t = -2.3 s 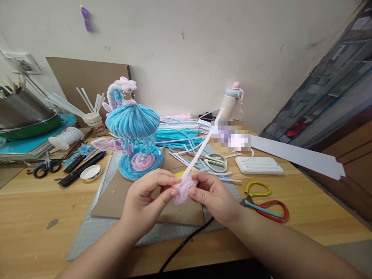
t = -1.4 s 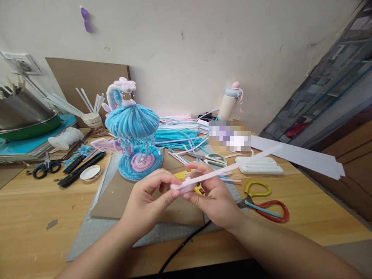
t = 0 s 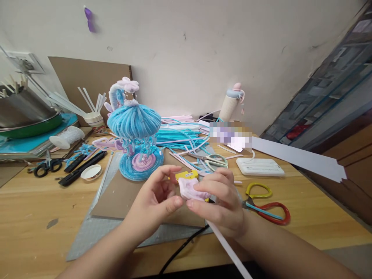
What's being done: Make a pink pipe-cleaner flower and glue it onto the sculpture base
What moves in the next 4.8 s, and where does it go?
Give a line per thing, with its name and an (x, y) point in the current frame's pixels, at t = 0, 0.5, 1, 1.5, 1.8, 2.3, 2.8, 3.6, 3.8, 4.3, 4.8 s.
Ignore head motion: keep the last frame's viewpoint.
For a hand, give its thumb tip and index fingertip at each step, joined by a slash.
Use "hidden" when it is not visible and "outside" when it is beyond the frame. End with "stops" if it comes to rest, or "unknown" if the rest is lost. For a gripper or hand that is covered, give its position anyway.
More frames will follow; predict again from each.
pink pipe-cleaner flower: (192, 190) (183, 187) (171, 185) (172, 185) (172, 187) (173, 192) (172, 192) (170, 194) (174, 202) (174, 201) (183, 194)
left hand: (182, 197)/(182, 172) (182, 195)/(190, 178) (182, 184)/(184, 185) (185, 188)/(185, 195) (184, 190)/(185, 195) (184, 195)/(187, 196) (183, 197)/(187, 197) (190, 197)/(181, 202) (186, 198)/(183, 196) (175, 195)/(173, 168) (171, 188)/(170, 165)
right hand: (195, 200)/(186, 207) (187, 203)/(182, 209) (188, 190)/(188, 190) (187, 184)/(188, 184) (185, 188)/(187, 188) (186, 188)/(190, 190) (185, 188)/(184, 188) (185, 191)/(186, 193) (186, 191)/(182, 192) (169, 239)/(169, 185) (179, 210)/(175, 181)

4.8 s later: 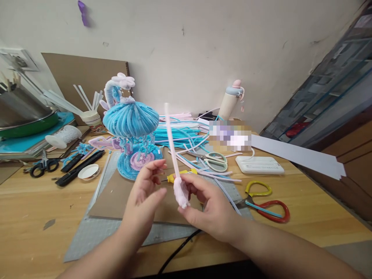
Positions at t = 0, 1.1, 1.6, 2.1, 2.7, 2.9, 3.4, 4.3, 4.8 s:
pink pipe-cleaner flower: (181, 193) (183, 191) (185, 208) (190, 241) (188, 241) (188, 213) (187, 195) (180, 183) (184, 193)
left hand: (169, 188)/(169, 164) (175, 182)/(177, 183) (178, 195)/(179, 198) (175, 241)/(180, 232) (182, 232)/(179, 223) (174, 194)/(175, 199) (176, 190)/(177, 187) (180, 192)/(177, 175) (183, 197)/(180, 179)
right hand: (178, 210)/(174, 180) (182, 197)/(177, 196) (190, 207)/(176, 215) (203, 222)/(172, 264) (202, 226)/(172, 254) (200, 213)/(172, 215) (191, 198)/(175, 194) (185, 190)/(182, 187) (202, 176)/(196, 177)

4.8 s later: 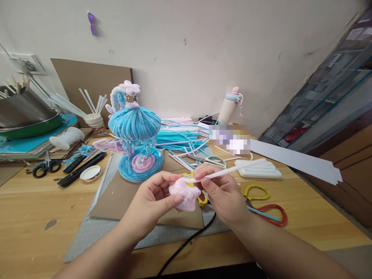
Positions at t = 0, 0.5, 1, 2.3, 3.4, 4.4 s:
pink pipe-cleaner flower: (185, 195) (184, 194) (181, 191) (183, 193) (181, 205) (181, 196)
left hand: (183, 198)/(180, 181) (183, 198)/(180, 180) (182, 194)/(179, 178) (184, 196)/(181, 180) (175, 191)/(178, 184) (190, 207)/(190, 185)
right hand: (202, 178)/(196, 179) (198, 182)/(193, 188) (202, 178)/(196, 178) (198, 183)/(193, 189) (192, 194)/(189, 186) (181, 192)/(188, 182)

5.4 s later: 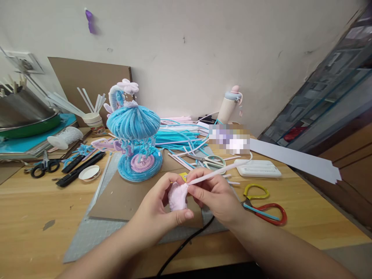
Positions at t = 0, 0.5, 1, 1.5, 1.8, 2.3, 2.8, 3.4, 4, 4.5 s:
pink pipe-cleaner flower: (178, 197) (178, 198) (178, 197) (177, 195) (177, 196) (176, 196) (173, 192) (190, 197) (190, 193) (188, 189)
left hand: (197, 213)/(186, 188) (195, 216)/(186, 189) (193, 211)/(188, 187) (193, 209)/(183, 184) (194, 210)/(183, 184) (193, 211)/(183, 186) (168, 192)/(182, 177) (186, 199)/(183, 185) (183, 191)/(178, 191) (179, 189)/(176, 189)
right hand: (187, 189)/(189, 186) (189, 191)/(192, 190) (190, 190)/(192, 191) (192, 196)/(186, 192) (190, 197)/(187, 190) (190, 197)/(187, 191) (188, 188)/(185, 185) (186, 184)/(187, 186) (181, 189)/(182, 191) (184, 187)/(182, 185)

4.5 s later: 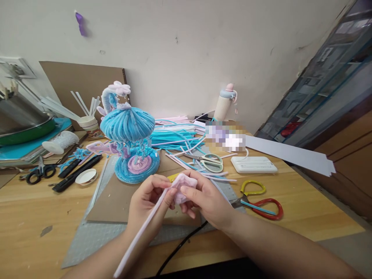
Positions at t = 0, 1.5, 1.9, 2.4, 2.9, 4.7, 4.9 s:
pink pipe-cleaner flower: (184, 188) (188, 198) (185, 193) (178, 178) (180, 176) (148, 191) (148, 184)
yellow hot glue gun: (176, 177) (176, 177) (176, 177) (176, 177) (176, 177) (185, 180) (183, 176)
left hand: (175, 189)/(171, 189) (177, 194)/(164, 192) (177, 188)/(178, 191) (173, 184)/(169, 181) (179, 189)/(171, 183) (137, 192)/(139, 183) (135, 185)/(140, 170)
right hand: (179, 187)/(178, 185) (187, 198)/(184, 195) (189, 192)/(179, 193) (189, 178)/(182, 170) (184, 181)/(181, 171) (183, 191)/(186, 180) (191, 182)/(190, 170)

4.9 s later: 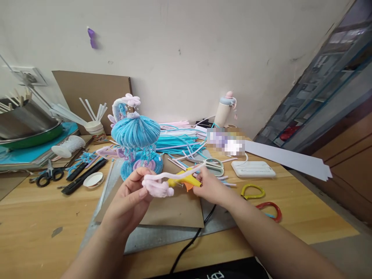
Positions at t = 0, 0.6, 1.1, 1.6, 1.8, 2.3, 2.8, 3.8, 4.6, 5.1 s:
pink pipe-cleaner flower: (158, 187) (154, 174) (166, 180) (172, 187) (169, 185) (161, 180) (168, 185) (163, 185) (157, 184) (171, 196)
yellow hot glue gun: (186, 180) (232, 152) (208, 174) (210, 176) (210, 179) (200, 185) (196, 184) (198, 184) (201, 192) (215, 192)
left hand: (147, 188)/(149, 174) (152, 177)/(148, 170) (164, 182)/(161, 174) (168, 183)/(166, 177) (165, 183)/(162, 176) (153, 178)/(152, 171) (162, 186)/(159, 178) (156, 180)/(155, 173) (157, 174)/(160, 170) (180, 197)/(182, 188)
right hand: (194, 185)/(193, 174) (228, 160)/(222, 159) (204, 185)/(196, 186) (207, 192)/(196, 192) (204, 197)/(195, 192) (194, 191)/(196, 194) (193, 192)/(192, 192) (190, 193)/(189, 191) (194, 208)/(191, 202) (219, 214)/(189, 189)

